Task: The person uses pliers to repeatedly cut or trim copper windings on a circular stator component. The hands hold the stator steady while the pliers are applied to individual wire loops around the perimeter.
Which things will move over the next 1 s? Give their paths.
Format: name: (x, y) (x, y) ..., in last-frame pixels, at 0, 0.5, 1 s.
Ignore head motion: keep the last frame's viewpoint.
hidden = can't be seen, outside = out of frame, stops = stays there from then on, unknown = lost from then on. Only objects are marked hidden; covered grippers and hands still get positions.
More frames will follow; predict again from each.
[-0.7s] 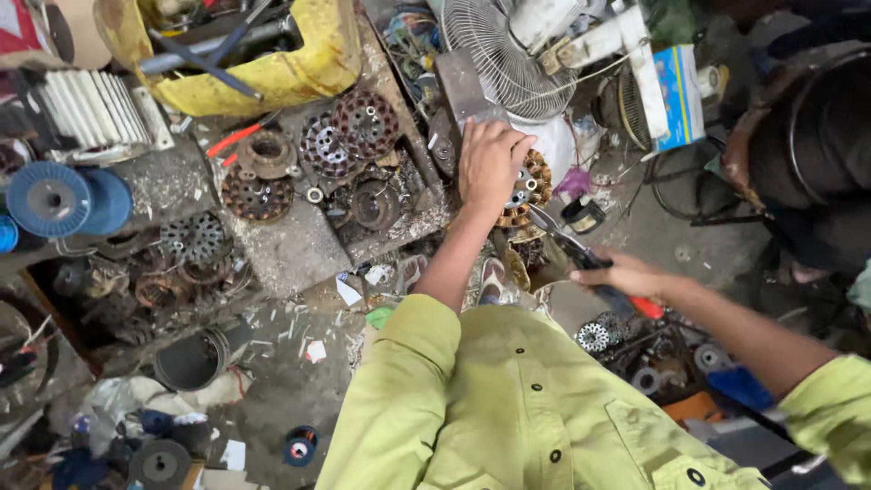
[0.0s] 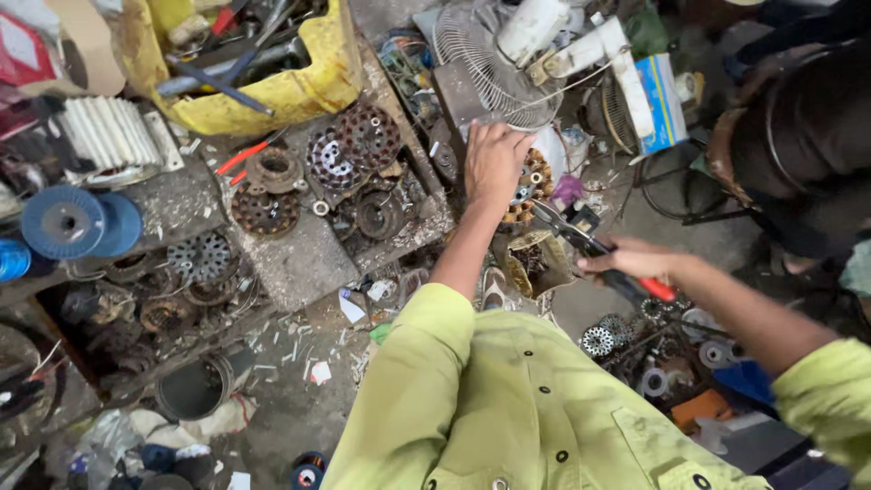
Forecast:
pliers with red and black handles: (596, 250) (569, 250) (581, 248)

